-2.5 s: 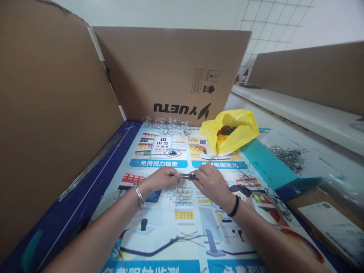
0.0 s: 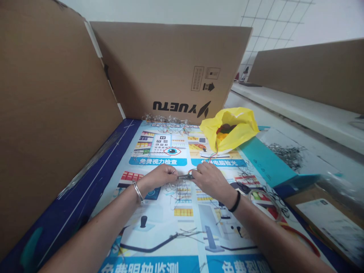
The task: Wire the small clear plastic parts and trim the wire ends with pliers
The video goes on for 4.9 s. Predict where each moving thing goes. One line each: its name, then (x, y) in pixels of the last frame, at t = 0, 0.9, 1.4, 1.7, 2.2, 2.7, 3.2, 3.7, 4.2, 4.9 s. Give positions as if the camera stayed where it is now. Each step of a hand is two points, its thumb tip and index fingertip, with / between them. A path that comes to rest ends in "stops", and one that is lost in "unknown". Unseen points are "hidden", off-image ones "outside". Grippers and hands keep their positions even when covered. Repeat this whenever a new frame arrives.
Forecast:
dark needle-nose pliers: (188, 177) (189, 176) (189, 175) (189, 174) (190, 174) (190, 174) (194, 170) (193, 171) stops
left hand: (178, 179)/(174, 182) (178, 179)/(174, 182) (176, 177)/(175, 179) (176, 176)/(176, 178) (177, 174)/(177, 177) (177, 175)/(177, 178) (177, 173)/(175, 175) (177, 171)/(174, 174) (178, 173)/(177, 174) (178, 174)/(177, 176)

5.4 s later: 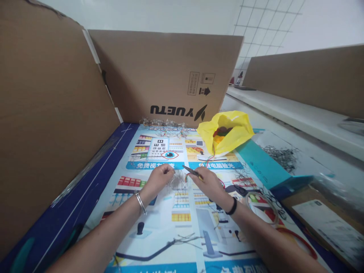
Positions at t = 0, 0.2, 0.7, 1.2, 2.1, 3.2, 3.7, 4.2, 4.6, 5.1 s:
left hand: (172, 173)/(172, 176) (171, 170)/(169, 174) (172, 172)/(171, 176) (175, 175)/(174, 178) (175, 174)/(177, 175) (174, 169)/(176, 169) (175, 170)/(174, 173) (175, 170)/(174, 176) (176, 170)/(175, 175) (178, 170)/(178, 174)
right hand: (191, 175)/(196, 179) (193, 174)/(199, 177) (198, 178)/(201, 177) (197, 178)/(201, 178) (196, 180)/(199, 179) (199, 177)/(199, 179) stops

